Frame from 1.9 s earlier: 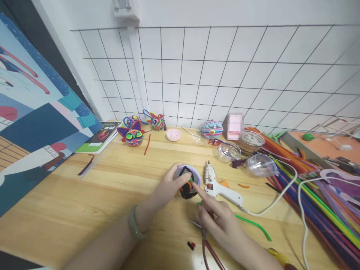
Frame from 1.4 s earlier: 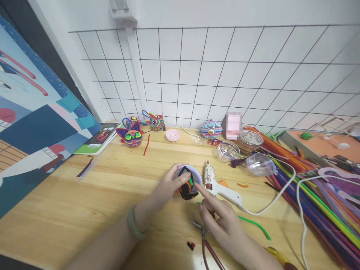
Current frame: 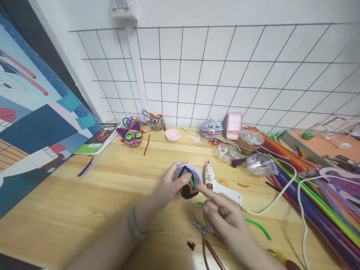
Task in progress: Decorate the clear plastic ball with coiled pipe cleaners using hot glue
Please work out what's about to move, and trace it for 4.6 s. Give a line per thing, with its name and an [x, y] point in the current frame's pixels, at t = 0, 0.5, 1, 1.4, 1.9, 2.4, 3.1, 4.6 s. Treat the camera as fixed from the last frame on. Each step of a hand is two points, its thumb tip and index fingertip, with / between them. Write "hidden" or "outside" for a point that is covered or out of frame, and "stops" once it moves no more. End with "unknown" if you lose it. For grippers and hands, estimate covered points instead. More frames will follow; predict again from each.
clear plastic ball decorated with coiled pipe cleaners: [188, 181] [189, 182] [190, 184] [190, 185] [190, 186] [190, 190] [188, 196] [190, 200]
left hand: [190, 173]/[189, 166] [192, 176]/[191, 168] [193, 176]/[191, 168] [193, 176]/[193, 170] [193, 176]/[194, 173] [195, 178]/[196, 181] [192, 178]/[192, 181] [196, 200]/[200, 179]
right hand: [206, 204]/[193, 183] [205, 209]/[192, 185] [208, 204]/[197, 186] [206, 205]/[196, 188] [206, 206]/[194, 193] [204, 208]/[194, 191] [199, 211]/[192, 199] [201, 211]/[194, 194]

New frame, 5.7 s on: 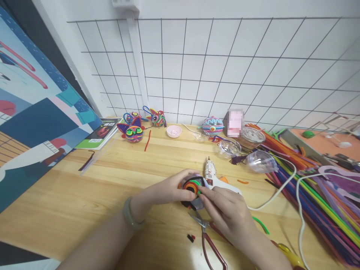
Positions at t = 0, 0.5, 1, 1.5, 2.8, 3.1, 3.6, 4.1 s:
clear plastic ball decorated with coiled pipe cleaners: [192, 191] [193, 186] [182, 168] stops
white hot glue gun: [213, 178] [213, 178] [212, 180] [224, 171] [217, 191] stops
green pipe cleaner: [258, 222] [258, 222] [258, 222] [233, 201] hidden hidden hidden hidden
left hand: [198, 198]/[203, 176] [195, 188]/[198, 170] [181, 165]/[183, 156] [180, 165]/[182, 159] [185, 168]/[183, 157] stops
right hand: [205, 198]/[198, 190] [210, 190]/[202, 177] [230, 190]/[219, 179] [228, 181]/[225, 172] [218, 202]/[212, 199] [218, 202]/[212, 201] [221, 204]/[215, 203] [221, 204]/[215, 204]

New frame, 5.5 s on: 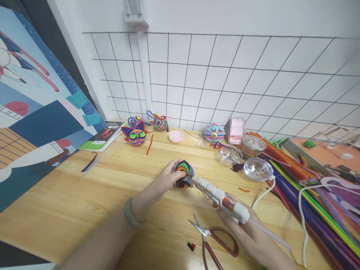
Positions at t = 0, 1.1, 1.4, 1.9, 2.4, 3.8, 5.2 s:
clear plastic ball decorated with coiled pipe cleaners: [183, 174] [199, 198] [202, 209] stops
white hot glue gun: [222, 199] [218, 183] stops
left hand: [185, 173]/[185, 162] [200, 199]/[203, 179] [204, 214]/[207, 188] stops
right hand: [223, 213]/[219, 215] [224, 200]/[225, 203] [212, 209]/[214, 211] [209, 212]/[213, 215] [210, 213]/[212, 216] [210, 213]/[207, 205] [209, 211]/[207, 206]

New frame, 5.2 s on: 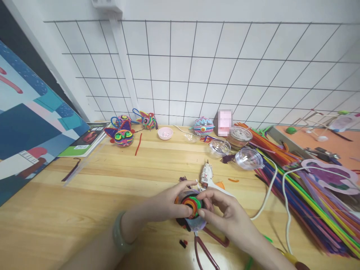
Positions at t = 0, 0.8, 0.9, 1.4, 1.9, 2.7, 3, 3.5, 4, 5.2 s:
clear plastic ball decorated with coiled pipe cleaners: [192, 208] [191, 209] [191, 209] [191, 208] [191, 208] [190, 201] [190, 201] [190, 201] [190, 201] [196, 202]
left hand: [193, 215]/[197, 185] [193, 214]/[197, 184] [193, 214]/[197, 184] [192, 214]/[197, 185] [193, 216]/[198, 184] [192, 207]/[194, 179] [192, 207]/[194, 179] [193, 208]/[196, 182] [192, 208]/[197, 183] [198, 226]/[190, 168]
right hand: [198, 209]/[197, 203] [198, 210]/[197, 203] [198, 210]/[197, 203] [198, 209]/[195, 204] [198, 210]/[193, 204] [199, 203]/[196, 198] [198, 204]/[196, 199] [198, 204]/[196, 201] [198, 204]/[196, 200] [208, 195]/[204, 183]

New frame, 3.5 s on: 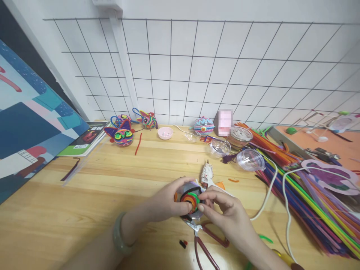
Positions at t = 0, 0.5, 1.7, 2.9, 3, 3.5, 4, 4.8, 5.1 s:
clear plastic ball decorated with coiled pipe cleaners: [190, 201] [190, 201] [196, 202] [200, 195] [199, 195] [204, 188] [202, 193] [223, 195] [219, 212]
left hand: [193, 208]/[196, 183] [192, 208]/[197, 183] [198, 226]/[190, 168] [194, 199]/[199, 201] [194, 199]/[198, 203] [163, 162]/[165, 166] [197, 200]/[201, 204] [172, 164]/[174, 169] [179, 168]/[177, 174]
right hand: [199, 204]/[197, 201] [198, 204]/[196, 201] [208, 195]/[204, 183] [203, 198]/[206, 182] [202, 198]/[207, 182] [215, 193]/[214, 177] [202, 199]/[208, 181] [234, 183]/[210, 189] [232, 195]/[206, 191]

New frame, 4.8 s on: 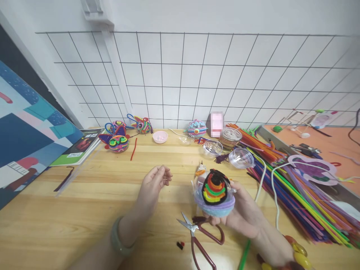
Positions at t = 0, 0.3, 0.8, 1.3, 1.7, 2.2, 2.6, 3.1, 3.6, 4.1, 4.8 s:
clear plastic ball decorated with coiled pipe cleaners: [214, 193] [211, 210] [205, 215] [195, 218] [195, 216] [196, 208] stops
left hand: [166, 167]/[168, 172] [173, 171]/[172, 177] [174, 173]/[176, 187] [174, 175]/[177, 188] [186, 188]/[186, 192] [194, 217]/[196, 186] [194, 217]/[194, 184] [192, 213]/[196, 185] [191, 213]/[197, 186] [193, 214]/[198, 187] [195, 218]/[197, 186]
right hand: [224, 181]/[203, 188] [222, 192]/[199, 191] [216, 200]/[195, 191] [207, 214]/[190, 185] [206, 219]/[192, 183] [204, 209]/[195, 180] [200, 208]/[196, 179] [200, 208]/[194, 180] [198, 207]/[194, 181] [199, 208]/[194, 181] [197, 214]/[197, 181]

